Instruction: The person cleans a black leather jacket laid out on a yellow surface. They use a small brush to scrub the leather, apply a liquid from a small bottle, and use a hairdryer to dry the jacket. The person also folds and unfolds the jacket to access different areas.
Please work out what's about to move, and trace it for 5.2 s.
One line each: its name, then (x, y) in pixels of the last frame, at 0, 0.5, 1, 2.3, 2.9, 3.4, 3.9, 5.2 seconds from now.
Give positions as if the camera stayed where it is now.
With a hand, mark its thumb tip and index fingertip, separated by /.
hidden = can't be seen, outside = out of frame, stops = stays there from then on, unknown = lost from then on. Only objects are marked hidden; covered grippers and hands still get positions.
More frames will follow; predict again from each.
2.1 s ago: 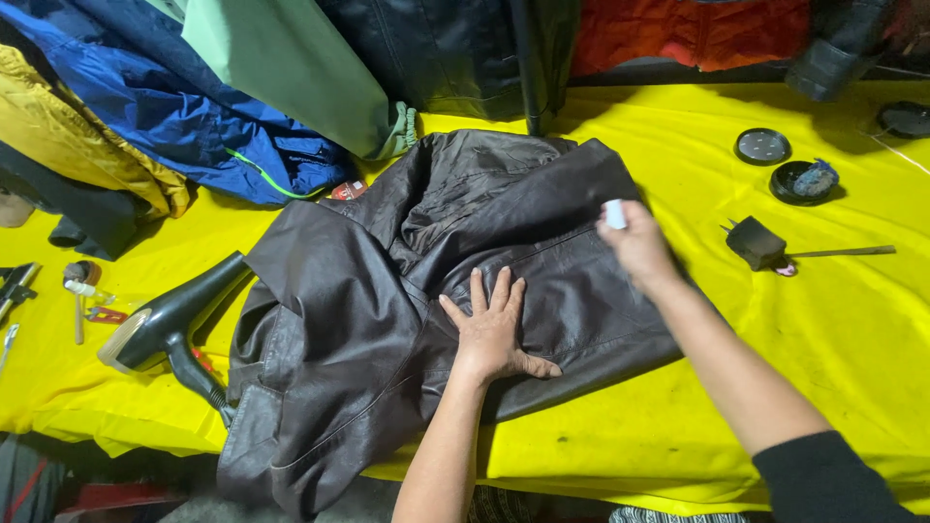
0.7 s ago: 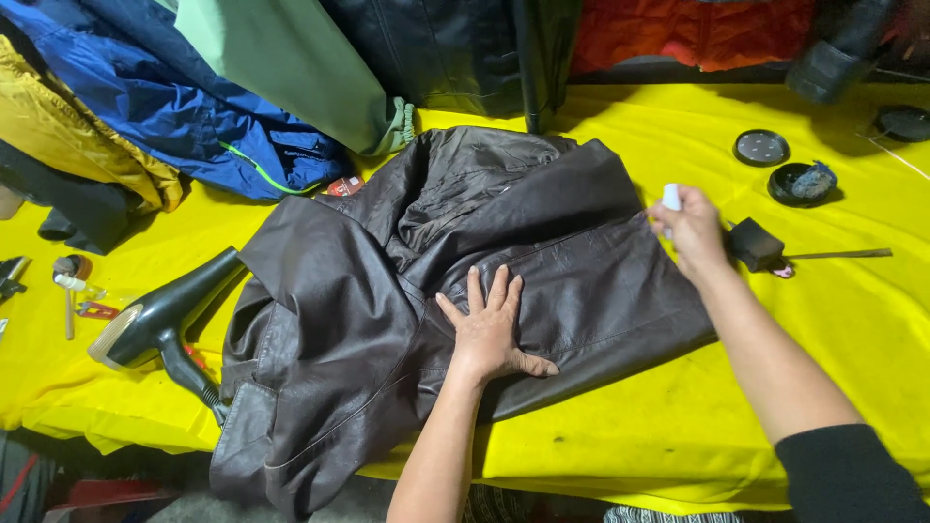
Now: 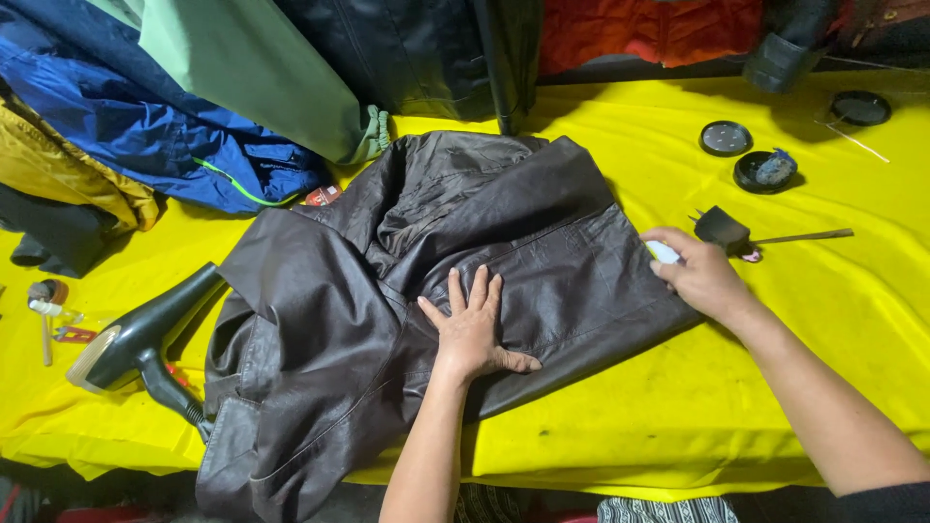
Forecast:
small spray bottle with white top: (666, 256) (608, 288) (638, 263) (537, 290) (529, 269) (525, 253) (534, 266) (634, 223)
right hand: (653, 263)/(641, 234) (598, 295)/(587, 281) (622, 264)/(617, 248) (527, 303)/(511, 276) (519, 280)/(510, 253) (513, 266)/(512, 235) (529, 271)/(509, 254) (616, 219)/(628, 194)

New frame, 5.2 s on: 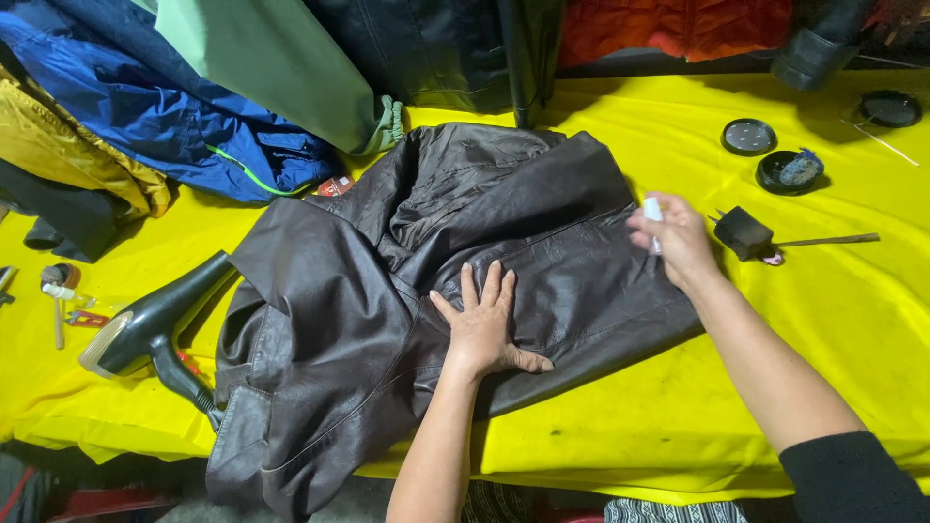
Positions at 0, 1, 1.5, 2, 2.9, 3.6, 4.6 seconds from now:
small spray bottle with white top: (654, 222) (671, 226) (666, 232) (663, 232) (664, 229) (707, 236) (707, 236)
black and gold hairdryer: (155, 320) (155, 320) (156, 322) (88, 333) (420, 310) (395, 340) (469, 379)
left hand: (549, 376)/(508, 275) (141, 351)/(125, 343) (175, 348)/(162, 375) (130, 371)/(107, 380) (420, 403)/(409, 360) (412, 427)/(402, 399) (461, 462)/(450, 423)
right hand: (635, 218)/(648, 193) (671, 243)/(665, 204) (668, 245)/(662, 215) (666, 244)/(661, 218) (652, 238)/(663, 211) (580, 260)/(601, 236) (559, 367)/(566, 303)

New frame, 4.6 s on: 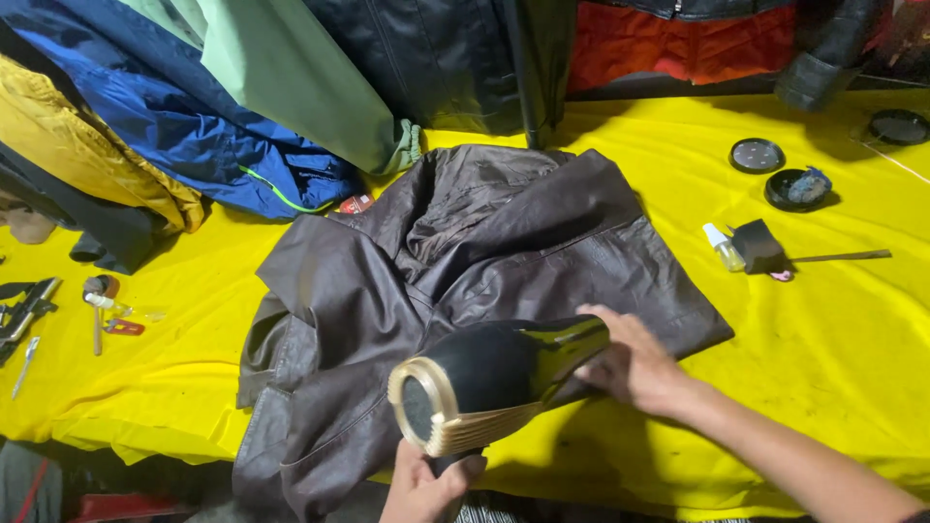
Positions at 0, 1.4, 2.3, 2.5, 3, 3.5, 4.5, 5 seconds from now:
dark leather jacket: (450, 302) (450, 302) (466, 302) (465, 303) (475, 266) (454, 283) (333, 142) (465, 301)
black and gold hairdryer: (487, 381) (152, 339) (160, 350) stops
left hand: (479, 461)/(468, 424) (150, 365)/(163, 371) (377, 393)/(341, 383) (361, 417)/(349, 393) (261, 313)/(258, 306) (309, 322)/(272, 323) outside (237, 271)/(216, 251)
right hand: (575, 374)/(581, 312) (605, 283)/(609, 250) (625, 269)/(647, 237) (630, 268)/(643, 237) (680, 130)/(662, 122) (652, 246)/(658, 204) unknown

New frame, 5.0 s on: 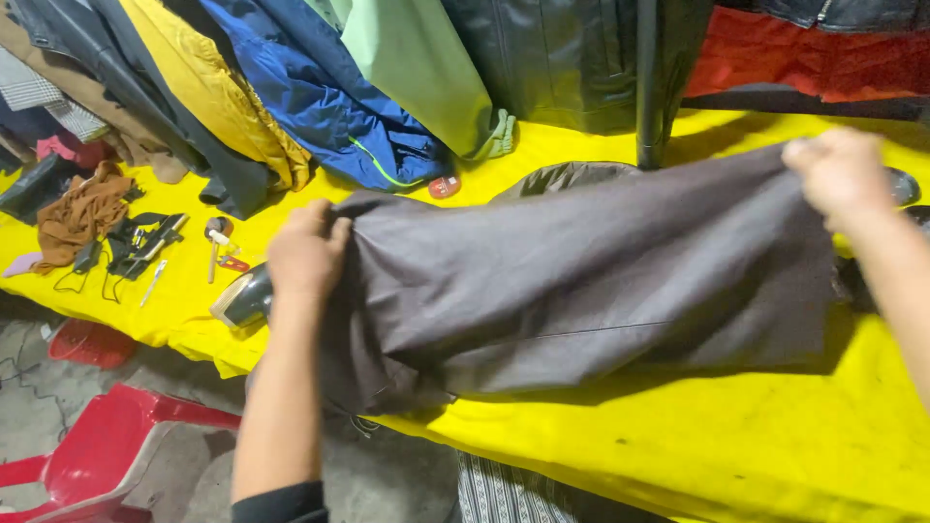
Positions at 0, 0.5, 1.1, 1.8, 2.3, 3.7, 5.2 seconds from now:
dark leather jacket: (545, 283) (528, 297) (528, 297) (528, 297) (530, 298) (563, 195) (511, 257)
left hand: (343, 225)/(329, 205) (527, 348)/(504, 277) (616, 383)/(580, 296) (611, 386)/(581, 299) (414, 402)/(403, 420) (384, 106)/(397, 84) (602, 308)/(577, 265)
right hand: (786, 146)/(800, 152) (653, 309)/(673, 262) (637, 293)/(643, 263) (750, 343)/(765, 301) (764, 348)/(775, 319) (781, 354)/(778, 335) (721, 403)/(707, 370)

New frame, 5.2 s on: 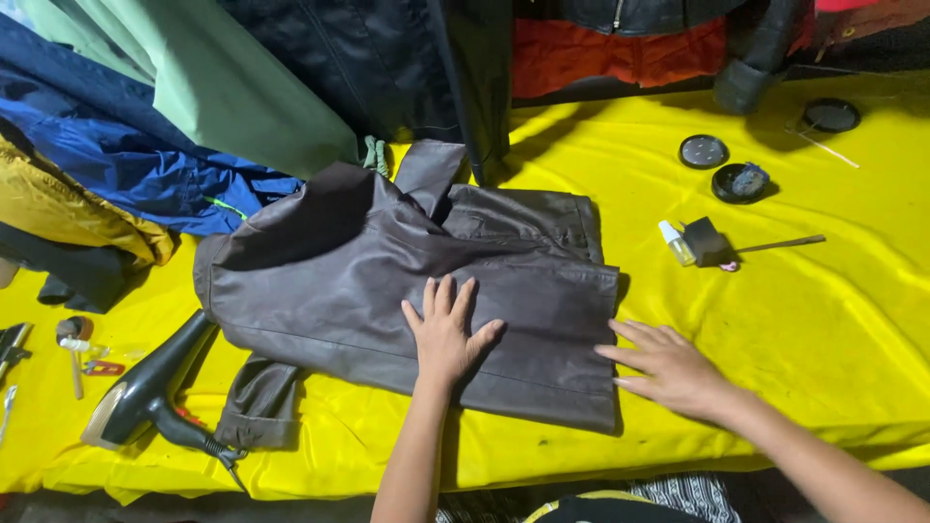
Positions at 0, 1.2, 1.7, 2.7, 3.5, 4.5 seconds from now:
small blue-gray polishing cloth: (750, 179) (591, 306) (583, 331) (585, 347) (621, 320) (579, 307)
left hand: (500, 322)/(470, 284) (564, 380)/(552, 313) (563, 409)/(552, 313) (556, 420)/(552, 311) (556, 416)/(557, 314) (570, 405)/(551, 305)
right hand: (618, 376)/(602, 349) (603, 305)/(583, 291) (592, 351)/(585, 343) (597, 359)/(586, 354) (628, 329)/(616, 323) (585, 304)/(576, 291)

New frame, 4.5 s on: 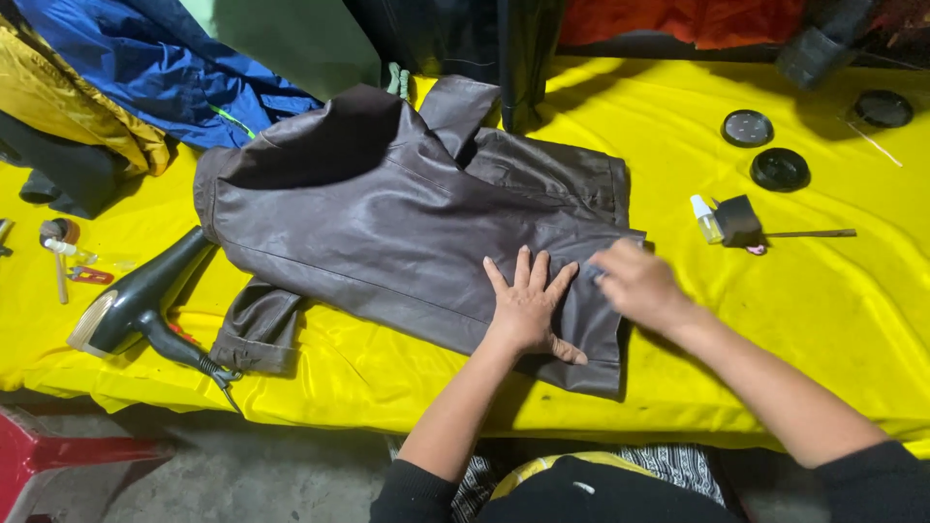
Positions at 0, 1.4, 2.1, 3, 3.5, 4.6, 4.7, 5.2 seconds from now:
small blue-gray polishing cloth: (597, 276) (583, 218) (521, 305) (544, 328) (546, 297) (580, 236) (557, 292) (588, 257)
left hand: (581, 370)/(574, 269) (523, 341)/(499, 254) (507, 347)/(506, 257) (504, 348)/(510, 256) (503, 348)/(512, 262) (505, 350)/(510, 257) stops
right hand: (603, 274)/(596, 260) (587, 232)/(581, 223) (535, 313)/(519, 306) (564, 335)/(545, 329) (560, 308)/(549, 299) (586, 250)/(580, 234) (568, 293)/(557, 276) (602, 261)/(594, 247)

